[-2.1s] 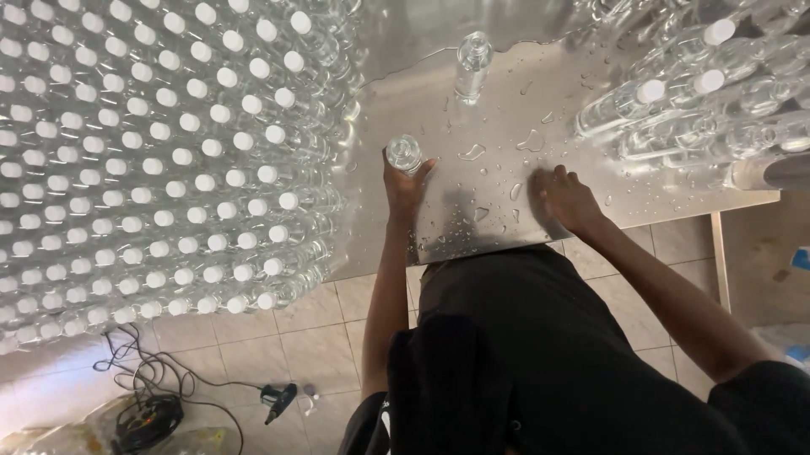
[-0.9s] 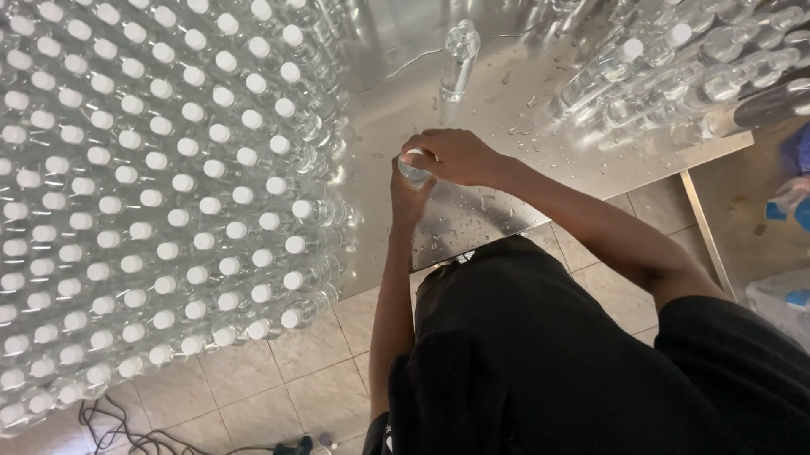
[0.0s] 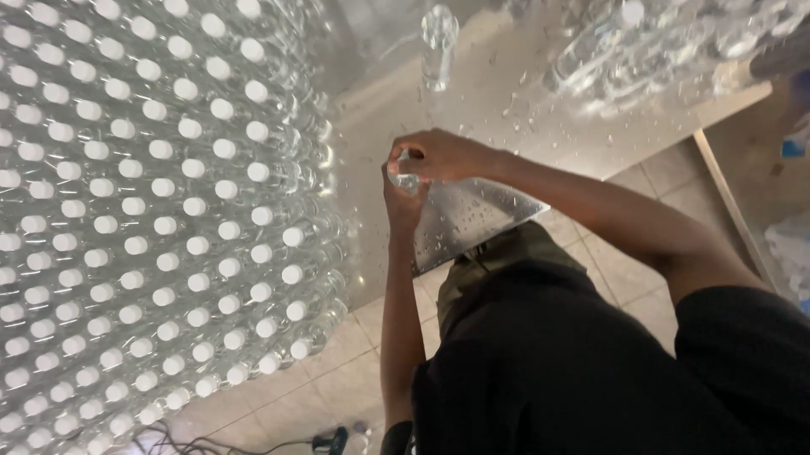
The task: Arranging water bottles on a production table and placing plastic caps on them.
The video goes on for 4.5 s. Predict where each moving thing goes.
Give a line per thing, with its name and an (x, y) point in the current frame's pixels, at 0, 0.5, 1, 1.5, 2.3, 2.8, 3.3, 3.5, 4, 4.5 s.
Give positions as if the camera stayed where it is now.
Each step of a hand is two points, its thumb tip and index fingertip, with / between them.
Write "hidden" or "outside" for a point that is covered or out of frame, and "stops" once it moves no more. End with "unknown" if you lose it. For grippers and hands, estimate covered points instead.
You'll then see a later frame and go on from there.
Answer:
clear water bottle: (405, 174) (404, 180) (401, 173) (449, 196) (472, 208) (340, 208) hidden hidden hidden hidden
clear water bottle: (438, 48) (438, 48) (438, 48) (438, 48) (438, 48) (438, 48) (438, 48) (438, 48) (431, 55) outside
white bottle cap: (405, 157) (405, 162) (400, 156) (481, 174) hidden hidden hidden hidden hidden hidden
left hand: (434, 182)/(399, 158) (435, 181)/(398, 156) (438, 176)/(397, 152) (459, 221)/(440, 171) (480, 226)/(461, 197) (371, 208)/(354, 215) (365, 200)/(360, 184) (418, 164)/(402, 154) (456, 51)/(412, 40) (572, 14)/outside
right hand: (400, 173)/(395, 168) (397, 173)/(395, 171) (397, 168)/(390, 160) (474, 184)/(501, 177) (490, 178)/(503, 180) (310, 217)/(309, 190) (462, 55)/(459, 43) (627, 29)/(631, 12) (701, 43)/(696, 33) (584, 52)/(593, 39)

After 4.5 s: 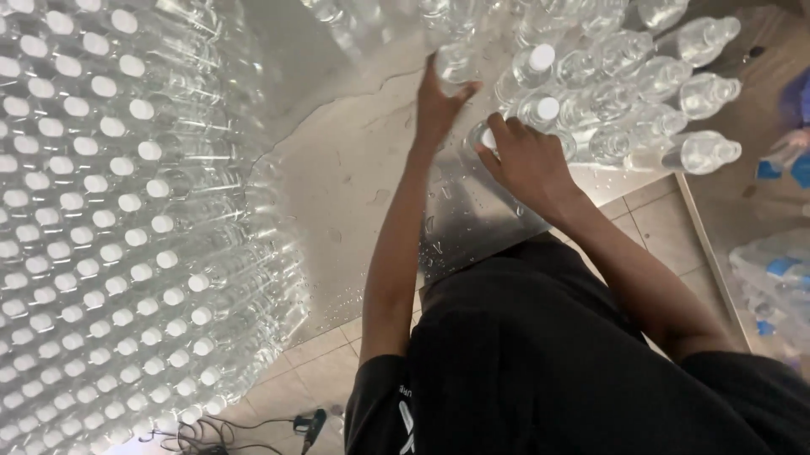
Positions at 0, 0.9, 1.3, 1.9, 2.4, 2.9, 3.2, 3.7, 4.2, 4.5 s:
white-capped water bottle: (483, 139) (356, 258) (333, 259) (352, 266) (370, 299) (320, 227) (256, 243) hidden hidden hidden
white-capped water bottle: (538, 116) (538, 116) (538, 116) (538, 116) (538, 116) (538, 116) (538, 116) (538, 116) (440, 202) (370, 233)
left hand: (490, 82)/(447, 44) (359, 289)/(377, 253) (328, 286)/(353, 255) (352, 304)/(354, 261) (359, 327)/(373, 310) (346, 238)/(305, 228) (310, 229)/(309, 218) (293, 222)/(290, 204) (451, 245)/(407, 186) (386, 238)/(376, 226)
right hand: (481, 144)/(495, 127) (360, 227)/(344, 181) (325, 228)/(310, 211) (343, 225)/(384, 222) (388, 278)/(395, 257) (303, 232)/(312, 210) (230, 252)/(223, 227) (526, 101)/(532, 97) (439, 196)/(452, 174) (386, 188)/(388, 154)

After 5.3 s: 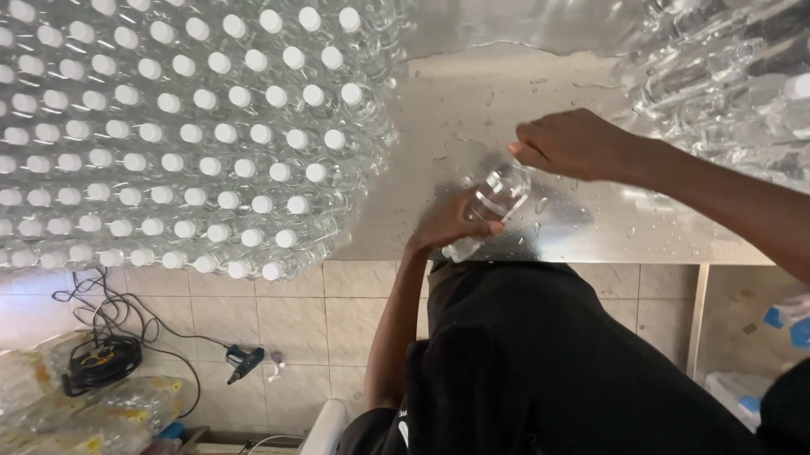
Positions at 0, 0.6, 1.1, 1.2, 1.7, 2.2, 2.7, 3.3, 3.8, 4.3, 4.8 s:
white-capped water bottle: (490, 206) (487, 174) (398, 95) (385, 94) hidden hidden hidden hidden hidden hidden hidden
white-capped water bottle: (740, 107) (740, 107) (740, 107) (740, 107) (740, 107) (604, 169) (475, 172) (494, 184) (484, 246) (482, 119) (384, 57)
left hand: (502, 230)/(501, 204) (486, 193)/(473, 158) (446, 113)/(434, 109) (438, 116)/(423, 104) (473, 132)/(457, 108) (602, 214)/(576, 149) (500, 179)/(480, 171) (507, 216)/(493, 180) (478, 258)/(504, 255) (493, 146)/(454, 109) (473, 205)/(449, 172)
right hand: (514, 154)/(535, 155) (511, 138)/(528, 162) (374, 79)/(387, 58) (362, 70)/(375, 41) (765, 77)/(798, 72) (623, 157)/(644, 139) (543, 138)/(538, 121) (520, 146)/(534, 148) (531, 212)/(534, 201) (484, 97)/(499, 93) (366, 43)/(374, 9)

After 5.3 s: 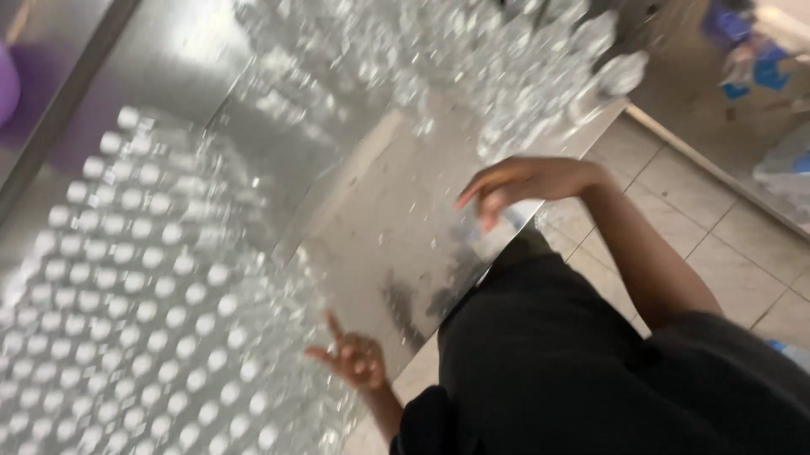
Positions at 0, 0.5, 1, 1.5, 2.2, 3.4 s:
blue bowl of white caps: hidden outside outside (720, 9) (416, 233) (426, 280)
left hand: (310, 344)/(332, 302) (434, 248)/(431, 237) (470, 234)/(456, 226) (462, 301)/(444, 259) (411, 255)/(372, 247) (228, 124)/(247, 112)
right hand: (484, 197)/(480, 216) outside outside outside/(780, 42) (466, 246)/(469, 230) (571, 175)/(558, 170)

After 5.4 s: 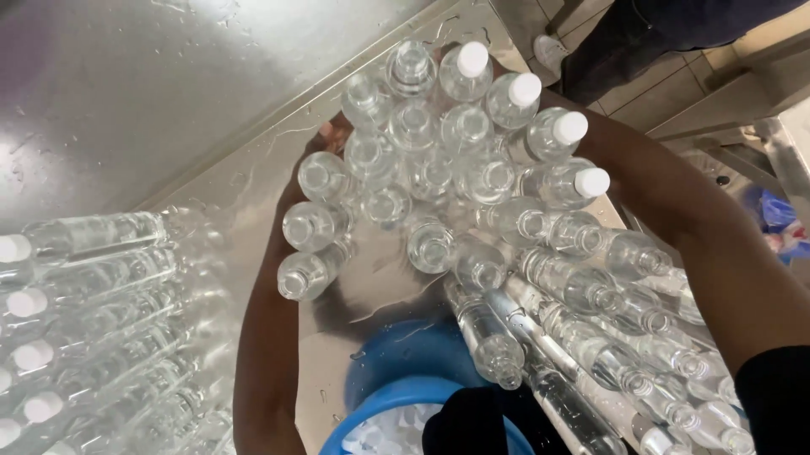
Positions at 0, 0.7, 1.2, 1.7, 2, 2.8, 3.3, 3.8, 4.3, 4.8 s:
blue bowl of white caps: (411, 427) (411, 427) (411, 427) (418, 426) outside stops
cluster of clear water bottles: (430, 158) (425, 210) (415, 220) (407, 265) stops
handful of white caps: hidden hidden hidden hidden hidden (378, 454) outside outside outside outside
white bottle cap: hidden hidden hidden hidden hidden hidden hidden outside (585, 434) (580, 427)
left hand: (302, 126)/(340, 101) (316, 182)/(337, 153) (317, 202)/(323, 174) (326, 418)/(329, 402) (408, 429)/(357, 390) outside/(355, 405) outside outside outside outside
right hand: outside (465, 160)/(426, 102) (428, 122)/(411, 117) unknown

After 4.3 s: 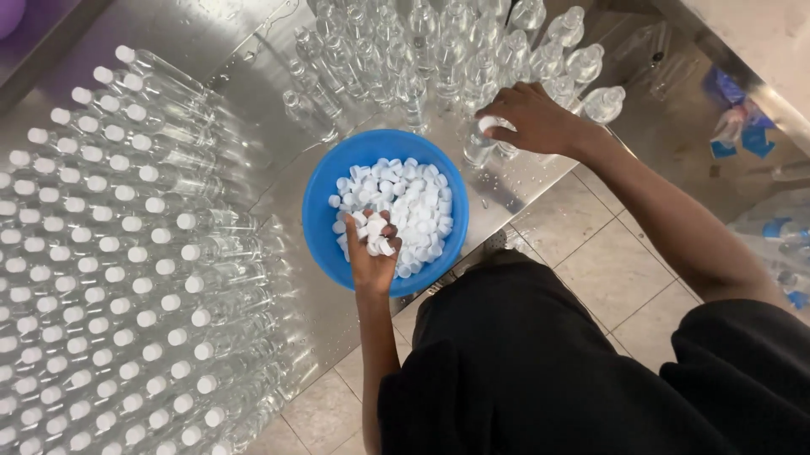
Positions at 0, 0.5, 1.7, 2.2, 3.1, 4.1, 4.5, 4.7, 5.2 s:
handful of white caps: (375, 233) (423, 199) (473, 194) (533, 183) (545, 191) (533, 210) (544, 193) (554, 172) (550, 167)
white bottle cap: hidden hidden hidden hidden hidden hidden (564, 168) (584, 109) (597, 54)
left hand: (348, 217)/(369, 212) (396, 182)/(418, 178) (449, 173)/(476, 176) (528, 150)/(547, 170) (547, 172)/(557, 164) (541, 188)/(556, 175) (550, 176)/(566, 164) (560, 155)/(572, 134) (547, 150)/(554, 144)
right hand: (485, 132)/(477, 118) (483, 119)/(476, 127) (529, 108)/(520, 105) (541, 126)/(532, 111) (624, 89)/(611, 85) (561, 191)/(538, 174) (573, 179)/(548, 166) (593, 117)/(572, 105) (600, 46)/(585, 52)

